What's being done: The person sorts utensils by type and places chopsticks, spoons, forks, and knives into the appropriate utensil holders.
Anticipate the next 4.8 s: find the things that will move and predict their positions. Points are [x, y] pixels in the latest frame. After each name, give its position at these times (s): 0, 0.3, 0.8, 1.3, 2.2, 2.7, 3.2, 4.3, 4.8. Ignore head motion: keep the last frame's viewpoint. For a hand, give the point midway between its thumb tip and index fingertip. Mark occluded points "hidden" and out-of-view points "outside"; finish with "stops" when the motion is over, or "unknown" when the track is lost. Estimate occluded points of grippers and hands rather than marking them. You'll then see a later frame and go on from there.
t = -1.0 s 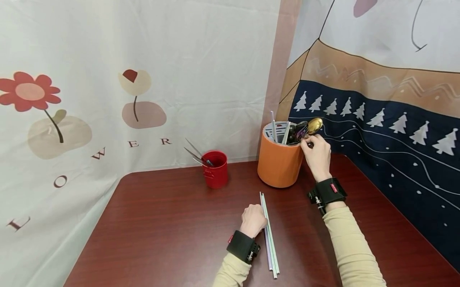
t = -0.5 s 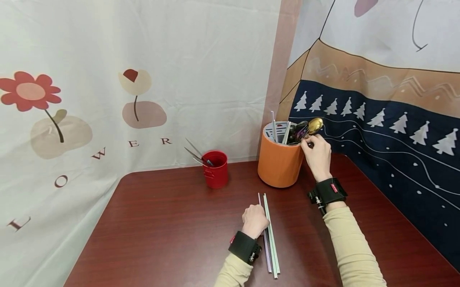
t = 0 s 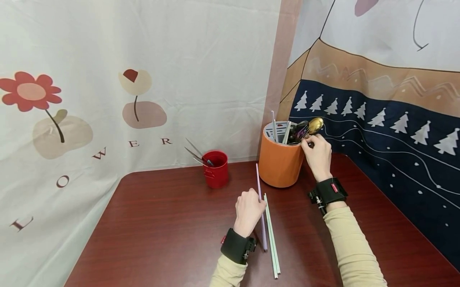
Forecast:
purple chopstick: [262, 207] [261, 186] [259, 155] [265, 118] [276, 129] stops
pale green chopstick: [270, 237] [270, 237] [270, 237] [270, 237] [270, 237] [270, 237] [270, 237] [266, 230] [262, 200]
left hand: [261, 203] [262, 188] [265, 156] [273, 127] [280, 142] [268, 184] [268, 217] [268, 218] [261, 195]

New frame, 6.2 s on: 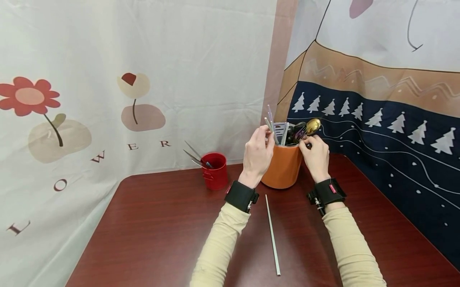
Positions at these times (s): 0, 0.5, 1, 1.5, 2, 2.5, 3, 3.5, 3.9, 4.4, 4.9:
pale green chopstick: [272, 235] [272, 235] [272, 235] [272, 235] [272, 235] [273, 234] [272, 235] [270, 206] [266, 157] [267, 125] [274, 128]
left hand: [275, 131] [279, 134] [280, 141] [273, 161] [264, 206] [274, 222] [273, 224] [270, 200] [269, 160] [272, 130] [278, 133]

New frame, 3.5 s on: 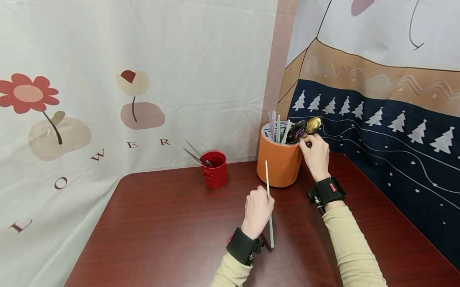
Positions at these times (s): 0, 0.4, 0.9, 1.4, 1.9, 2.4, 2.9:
pale green chopstick: [270, 205] [267, 156] [267, 124] [275, 126] stops
left hand: [270, 199] [270, 159] [272, 129] [279, 132] [276, 148] [256, 169] [249, 179]

